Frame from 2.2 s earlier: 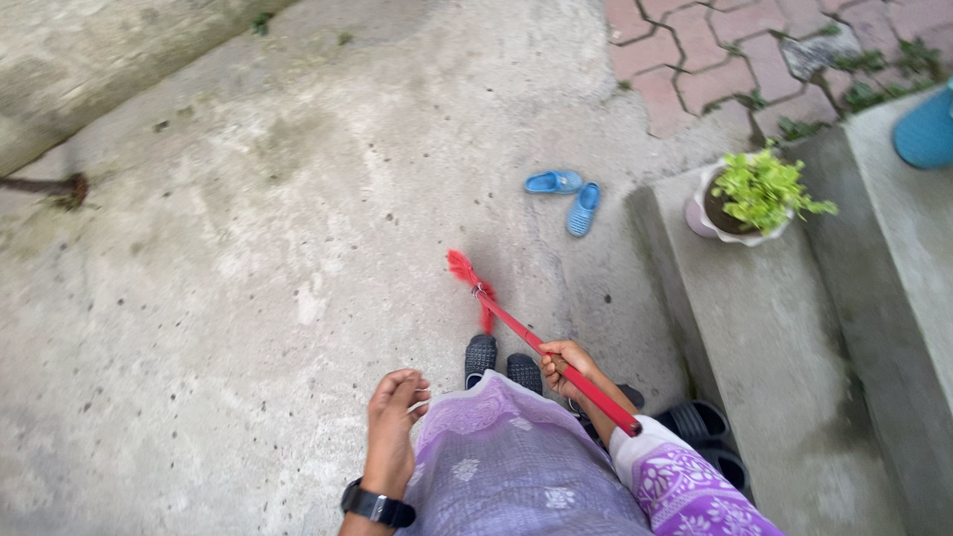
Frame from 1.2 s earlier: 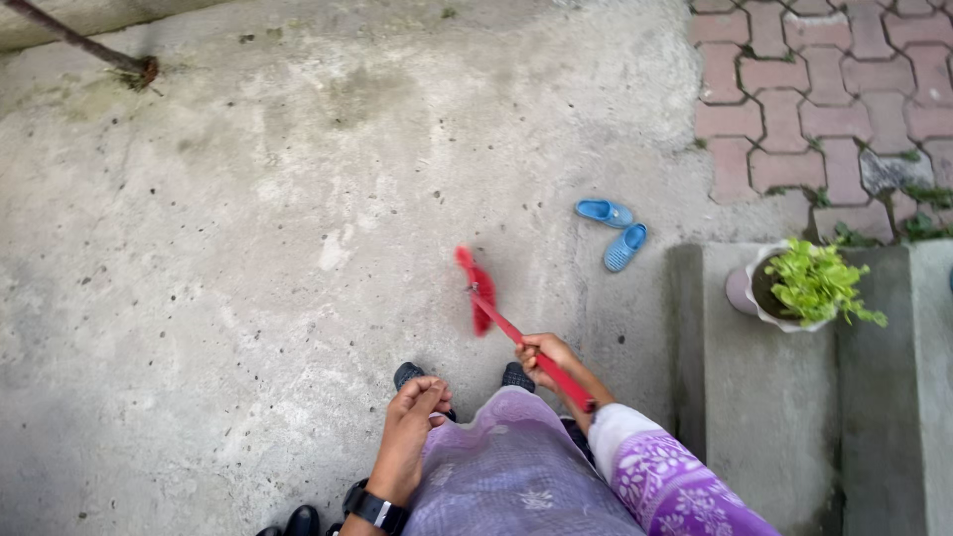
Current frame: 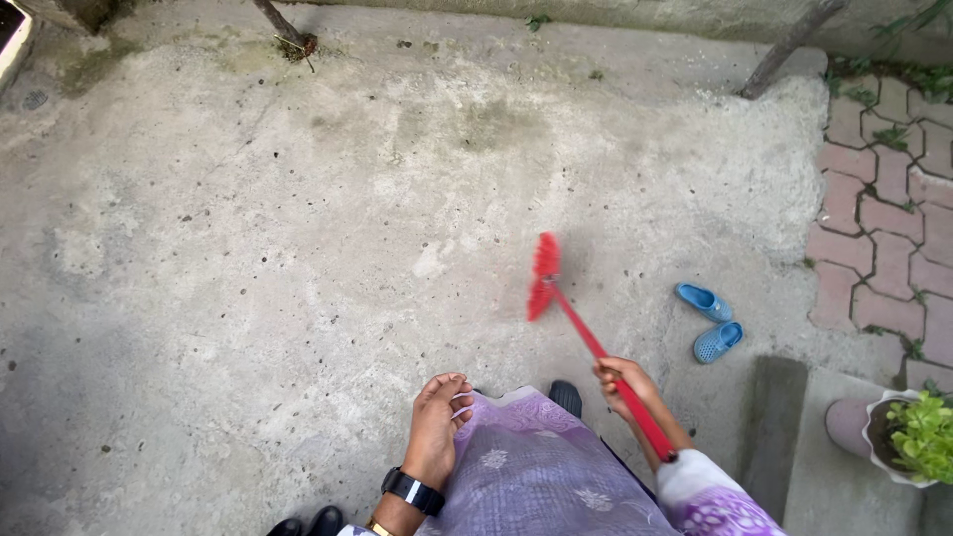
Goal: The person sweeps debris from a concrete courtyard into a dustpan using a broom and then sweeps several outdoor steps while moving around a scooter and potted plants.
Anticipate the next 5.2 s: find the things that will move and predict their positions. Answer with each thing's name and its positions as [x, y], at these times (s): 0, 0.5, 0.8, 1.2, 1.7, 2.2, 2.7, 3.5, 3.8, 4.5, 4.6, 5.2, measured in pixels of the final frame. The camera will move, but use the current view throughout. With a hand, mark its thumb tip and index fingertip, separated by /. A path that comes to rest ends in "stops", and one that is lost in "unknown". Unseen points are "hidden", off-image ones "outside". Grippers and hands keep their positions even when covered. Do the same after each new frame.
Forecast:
red long-handled broom: [584, 332] [637, 323] [597, 283] [758, 237] [631, 244] [596, 235] [597, 248] [683, 136] [669, 127] [494, 166] [497, 172] [464, 290]
left hand: [455, 381]/[460, 381] [458, 359]/[463, 358] [512, 314]/[517, 315] [518, 292]/[518, 291] [509, 315]/[508, 317] [507, 266]/[510, 265] [420, 271]/[426, 268] [421, 232]/[427, 235] [454, 246]/[458, 247] [505, 301]/[506, 299] [510, 315]/[510, 313] [527, 446]/[526, 445]
right hand: [599, 356]/[596, 362] [603, 333]/[611, 337] [619, 310]/[619, 312] [745, 258]/[743, 262] [618, 271]/[618, 275] [631, 259]/[621, 259] [583, 275]/[586, 276] [672, 161]/[672, 168] [644, 144]/[647, 145] [516, 171]/[516, 175] [513, 192]/[515, 194] [482, 265]/[491, 258]

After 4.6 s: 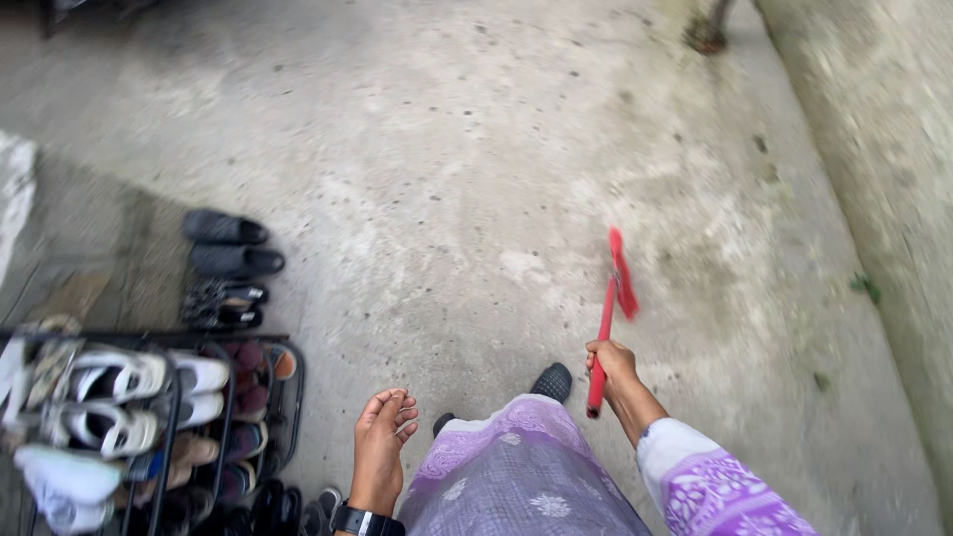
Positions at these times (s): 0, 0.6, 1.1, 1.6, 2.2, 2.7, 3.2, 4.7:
red long-handled broom: [608, 314] [439, 325] [433, 382] [456, 254] [452, 275] [373, 286] [348, 261] [353, 168]
left hand: [397, 395]/[404, 393] [279, 446]/[283, 444] [324, 499]/[322, 493] [365, 450]/[363, 442] [371, 390]/[370, 382] [283, 381]/[291, 373] [234, 367]/[246, 360] [232, 153]/[245, 156]
right hand: [587, 342]/[589, 343] [471, 338]/[481, 346] [455, 365]/[458, 370] [469, 289]/[472, 287] [477, 272]/[477, 280] [399, 308]/[402, 306] [371, 278]/[374, 279] [377, 171]/[383, 177]

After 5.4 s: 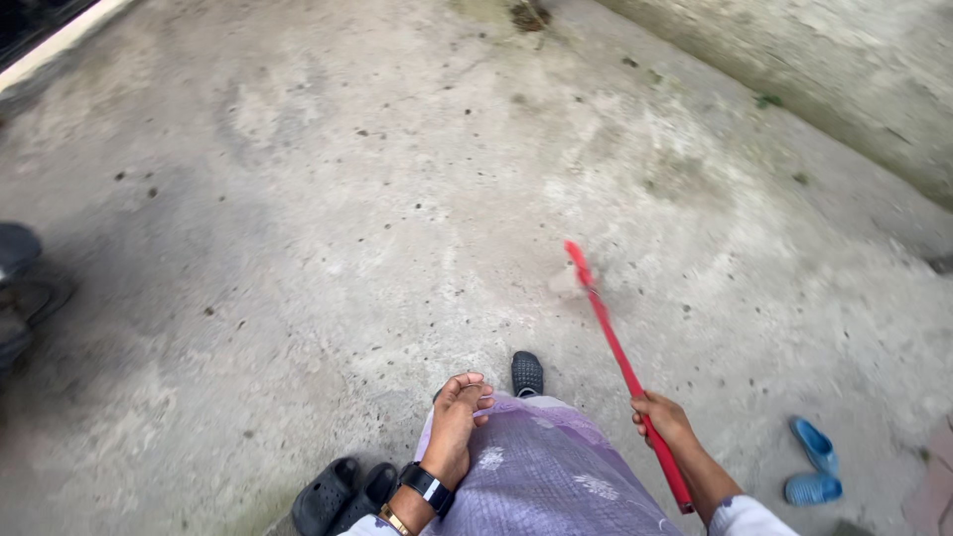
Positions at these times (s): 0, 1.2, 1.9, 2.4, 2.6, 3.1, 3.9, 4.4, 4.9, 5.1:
red long-handled broom: [618, 353] [722, 341] [613, 248] [764, 239] [677, 238] [604, 223] [510, 258] [660, 229] [607, 195] [514, 178]
left hand: [477, 384]/[482, 380] [488, 363]/[487, 356] [565, 294]/[557, 289] [554, 308]/[542, 306] [545, 311]/[533, 309] [542, 294]/[535, 288] [465, 280]/[467, 279] [459, 252]/[460, 250] [454, 256]/[451, 256] [475, 244]/[470, 244]
right hand: [632, 402]/[630, 400] [700, 359]/[702, 366] [639, 275]/[625, 273] [737, 256]/[740, 260] [658, 269]/[660, 271] [629, 253]/[617, 251] [529, 269]/[526, 273] [663, 260]/[660, 264] [588, 217]/[587, 223] [532, 207]/[533, 215]

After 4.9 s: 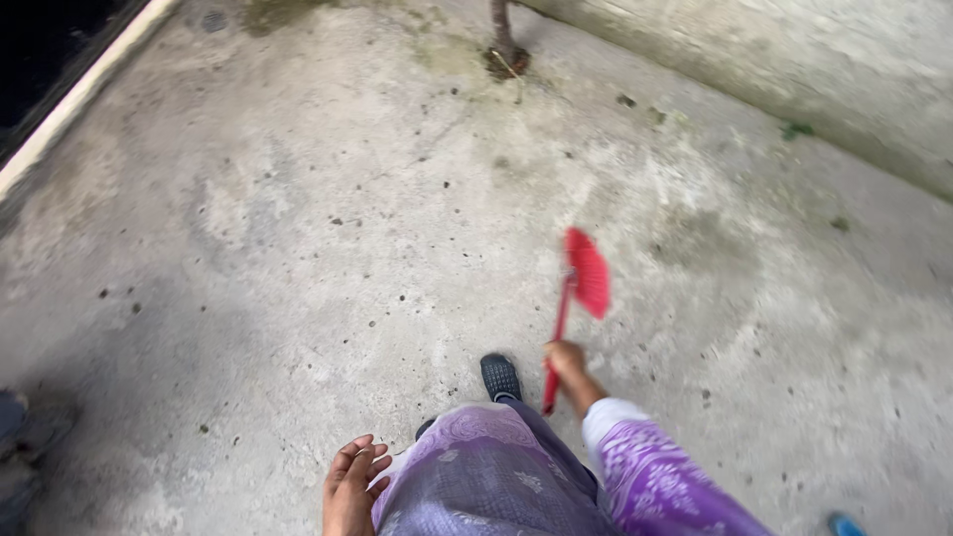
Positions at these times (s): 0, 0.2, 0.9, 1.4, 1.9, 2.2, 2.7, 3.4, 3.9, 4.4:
red long-handled broom: [563, 313] [455, 302] [429, 408] [352, 442] [316, 514] [265, 478] [231, 503] outside [149, 416] outside
left hand: [366, 450]/[368, 440] [382, 448]/[382, 437] [364, 506]/[365, 495] outside outside outside outside outside outside outside
right hand: [542, 340]/[542, 346] [477, 335]/[478, 345] [458, 390]/[461, 397] [393, 454]/[392, 454] [342, 501]/[347, 503] [303, 492]/[302, 492] [254, 481]/[260, 476] [204, 519]/[210, 513] [173, 415]/[174, 416] outside

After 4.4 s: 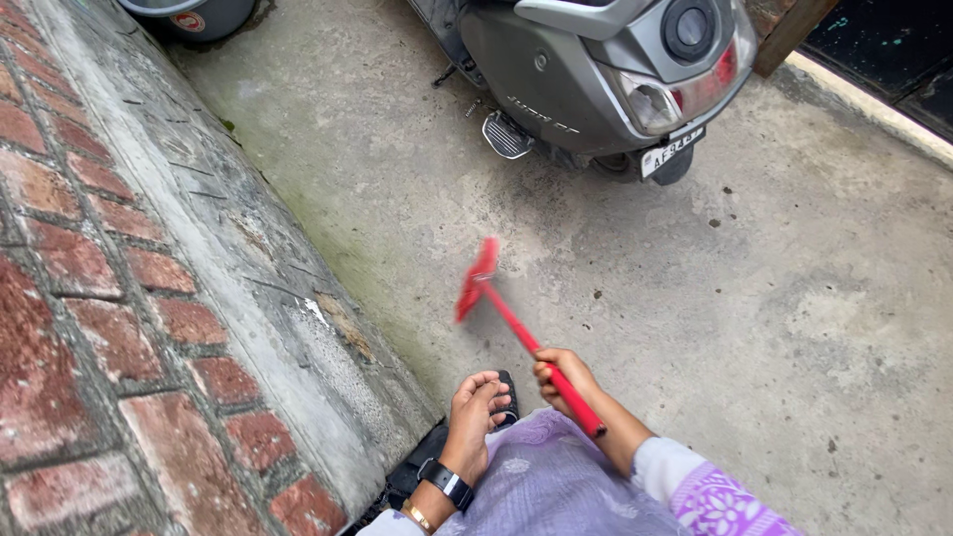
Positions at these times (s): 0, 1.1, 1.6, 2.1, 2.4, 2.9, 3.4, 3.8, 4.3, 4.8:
red long-handled broom: [520, 331] [565, 284] [732, 300] [666, 271] [690, 276] [623, 292] [546, 355] [553, 288] [588, 284] [615, 219]
left hand: [493, 382]/[497, 376] [525, 277]/[526, 275] [648, 221]/[644, 208] [680, 108]/[695, 95] [656, 62]/[674, 55] [648, 28]/[652, 26] [671, 13]/[668, 8] [665, 15]/[662, 3] [659, 16]/[657, 3] [656, 21]/[652, 9]
right hand: [539, 351]/[544, 357] [584, 304]/[585, 309] [702, 319]/[701, 319] [676, 292]/[675, 298] [652, 282]/[656, 287] [605, 297]/[601, 304] [508, 335]/[507, 342] [544, 279]/[536, 279] [550, 265]/[558, 277] [579, 226]/[577, 230]

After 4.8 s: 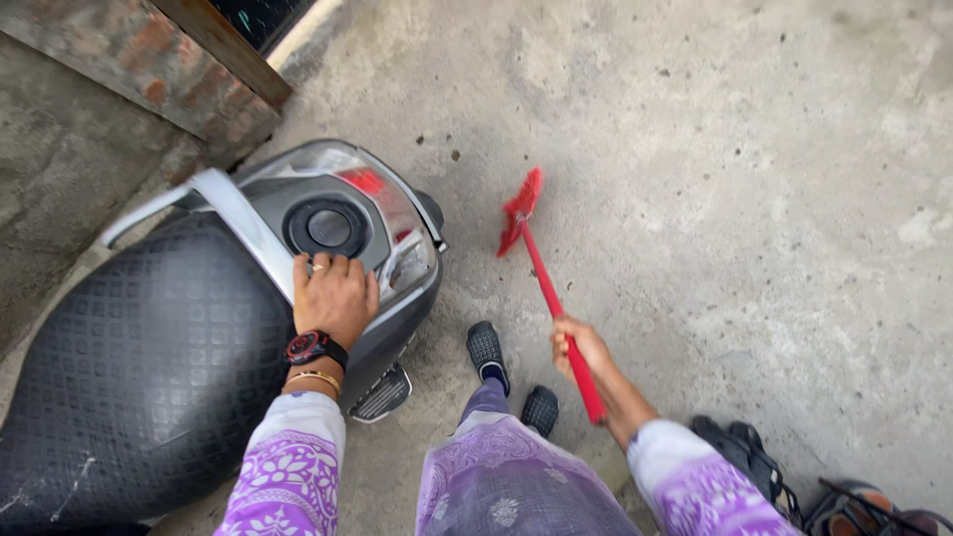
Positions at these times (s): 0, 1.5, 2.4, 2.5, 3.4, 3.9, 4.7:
red long-handled broom: [545, 283] [534, 100] [491, 19] [471, 12] outside outside outside
left hand: [371, 272]/[354, 276] [612, 107]/[613, 85] outside outside outside outside outside
right hand: [557, 323]/[561, 324] [546, 143]/[546, 143] [499, 54]/[500, 57] [484, 42]/[486, 45] outside/[401, 0] outside outside

